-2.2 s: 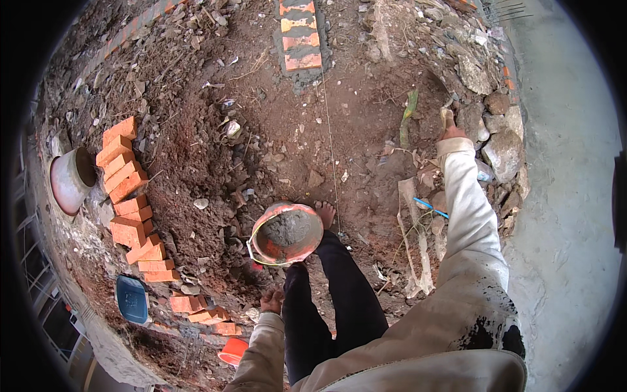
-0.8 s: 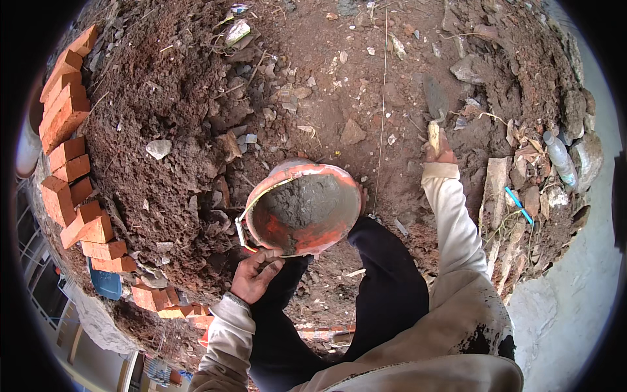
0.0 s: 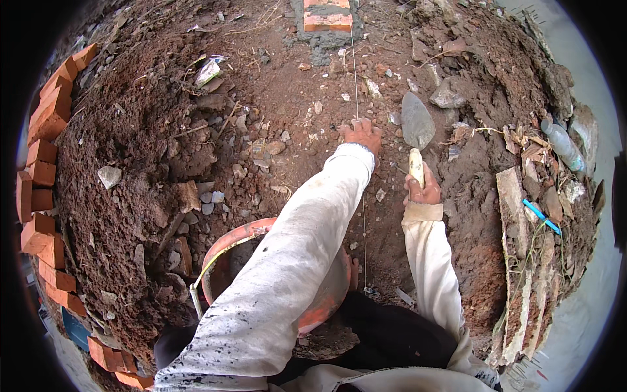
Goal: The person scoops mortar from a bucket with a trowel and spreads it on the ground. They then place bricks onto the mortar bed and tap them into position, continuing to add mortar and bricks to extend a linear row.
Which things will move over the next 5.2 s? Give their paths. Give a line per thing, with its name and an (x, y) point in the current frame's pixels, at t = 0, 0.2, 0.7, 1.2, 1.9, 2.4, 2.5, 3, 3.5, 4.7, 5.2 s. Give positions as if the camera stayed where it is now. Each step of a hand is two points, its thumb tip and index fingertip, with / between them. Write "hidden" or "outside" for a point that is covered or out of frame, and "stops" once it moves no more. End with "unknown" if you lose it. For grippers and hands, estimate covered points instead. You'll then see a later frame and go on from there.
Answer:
pointed steel trowel with pale handle: (417, 140) (428, 115) (411, 91) (400, 135) (404, 137) (399, 134) (398, 135) (397, 133) (395, 132) (371, 178) (331, 140)
left hand: (372, 158)/(373, 131) (376, 150)/(376, 128) (326, 146)/(322, 114) (266, 147)/(264, 127) (350, 158)/(345, 145) (353, 164)/(356, 152) (350, 163)/(351, 154) (322, 155)/(326, 147) (319, 157)/(323, 149) (211, 256)/(200, 238) (210, 271)/(205, 256)
right hand: (407, 176)/(419, 161) (417, 152)/(432, 133) (404, 123)/(415, 106) (397, 163)/(409, 146) (399, 171)/(407, 157) (396, 167)/(404, 152) (396, 167)/(404, 153) (397, 169)/(404, 154) (395, 170)/(403, 155) (393, 213)/(391, 187) (354, 181)/(356, 152)

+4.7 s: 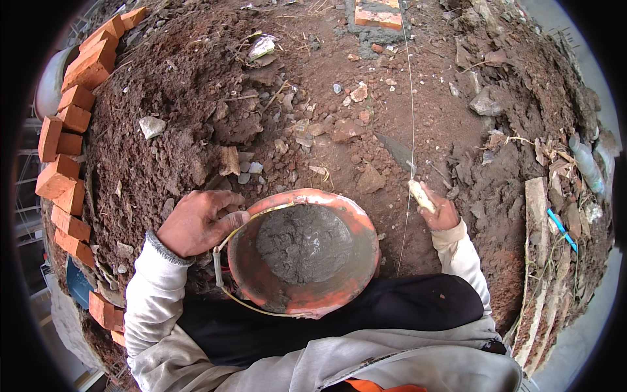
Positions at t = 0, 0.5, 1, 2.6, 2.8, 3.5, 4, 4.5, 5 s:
pointed steel trowel with pale handle: (409, 171) (375, 129) (382, 120) (355, 154) (365, 124) (341, 90) stops
left hand: (247, 219)/(237, 201) (240, 237)/(236, 222) (235, 237)/(237, 221) (246, 228)/(241, 219) (244, 227)/(239, 218) (248, 229)/(242, 220) (239, 225)/(235, 217) stops
right hand: (425, 209)/(426, 184) (392, 172)/(398, 145) (387, 180)/(397, 148) (360, 193)/(371, 189) (362, 170)/(364, 175) (359, 126)/(364, 115) (346, 129)/(365, 109) (563, 59)/(570, 65) (316, 122)/(325, 106)

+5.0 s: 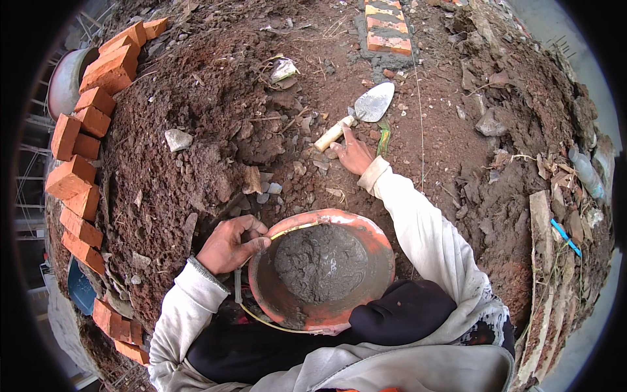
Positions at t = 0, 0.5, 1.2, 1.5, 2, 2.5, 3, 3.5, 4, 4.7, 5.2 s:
pointed steel trowel with pale handle: (357, 115) (395, 124) (391, 105) (410, 68) (396, 87) (462, 115) (427, 115) (456, 140) (439, 142) (446, 164) (428, 145)
right hand: (336, 145)/(344, 130) (387, 134)/(396, 125) (395, 113)/(398, 104) (399, 105)/(411, 89) (391, 118)/(402, 105) (448, 130)/(456, 129) (428, 136)/(432, 127) (445, 162)/(453, 153) (440, 168)/(444, 153) (435, 189)/(446, 175) (425, 162)/(426, 152)

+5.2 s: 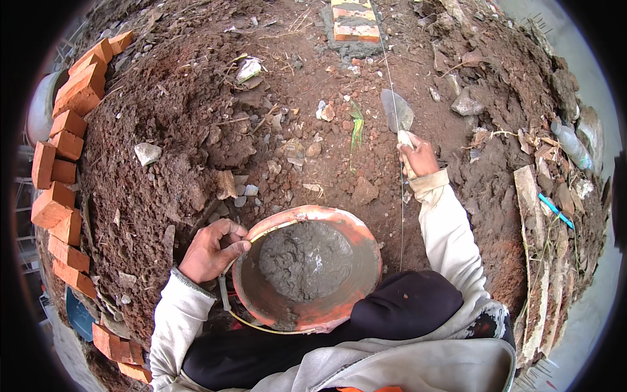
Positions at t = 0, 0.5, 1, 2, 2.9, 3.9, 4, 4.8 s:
pointed steel trowel with pale handle: (402, 128) (400, 96) (280, 88) (294, 87) (323, 93) (324, 162) (314, 180) (305, 212)
left hand: (249, 247)/(244, 238) (250, 247)/(244, 236) (254, 248)/(248, 239) (250, 247)/(245, 238) (252, 246)/(247, 233) (249, 246)/(243, 236) (251, 244)/(246, 233) (265, 276)/(259, 257)
right hand: (400, 147)/(400, 136) (397, 125)/(394, 111) (286, 89)/(290, 100) (303, 92)/(302, 104) (341, 109)/(347, 104) (344, 165)/(348, 173) (335, 178)/(341, 185) (332, 204)/(341, 202)

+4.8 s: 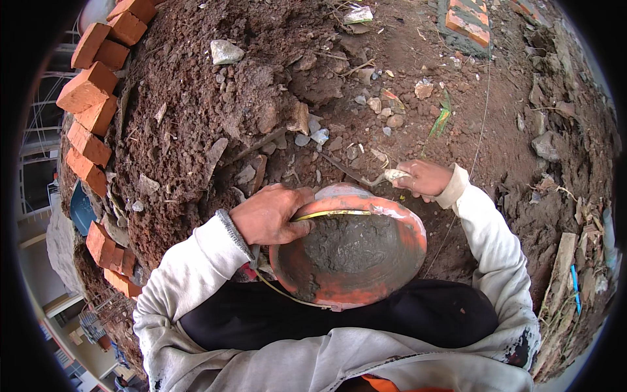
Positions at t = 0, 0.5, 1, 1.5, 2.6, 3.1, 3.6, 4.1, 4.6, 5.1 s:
pointed steel trowel with pale handle: (364, 178) (375, 172) (381, 162) (395, 138) (408, 104) (417, 94) (448, 113) (437, 164) (444, 175) (434, 174)
orange-rimmed mortar bucket: (348, 247) (348, 244) (347, 242) (348, 237) (348, 238) (348, 235) (351, 232) (351, 242) stops
left hand: (305, 230)/(307, 207) (309, 227)/(299, 212) (307, 217)/(300, 203) (308, 205)/(301, 188) (311, 204)/(308, 184) (311, 204)/(309, 184) (308, 200)/(304, 185) (303, 204)/(301, 186) stops
right hand: (395, 181)/(403, 183) (403, 173)/(412, 179) (410, 175)/(413, 179) (417, 154)/(418, 159) (415, 115)/(417, 124) (432, 113)/(435, 121) (460, 140)/(465, 134) (451, 192)/(456, 182) (440, 206)/(449, 206) (439, 201)/(432, 216)

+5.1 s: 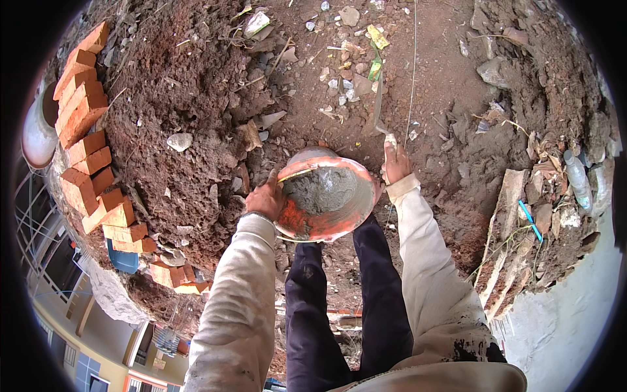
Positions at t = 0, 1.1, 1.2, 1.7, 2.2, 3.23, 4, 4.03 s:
pointed steel trowel with pale handle: (381, 120) (385, 205) (358, 189) (351, 190) (319, 190) (335, 183) (337, 192) (338, 193)
orange-rimmed mortar bucket: (324, 196) (330, 194) (330, 189) (320, 183) (322, 184) (326, 177) (327, 185) (329, 186)
left hand: (280, 187)/(275, 169) (293, 203)/(284, 202) (324, 201)/(316, 199) (312, 194)/(307, 189) (292, 186)/(286, 184) (304, 169)/(298, 166) (298, 170)/(292, 169) (299, 169)/(293, 169)
right hand: (389, 143)/(389, 153) (386, 220)/(392, 201) (359, 206)/(362, 190) (363, 216)/(361, 193) (324, 209)/(325, 191) (343, 206)/(345, 191) (334, 209)/(335, 206) (334, 209)/(334, 206)

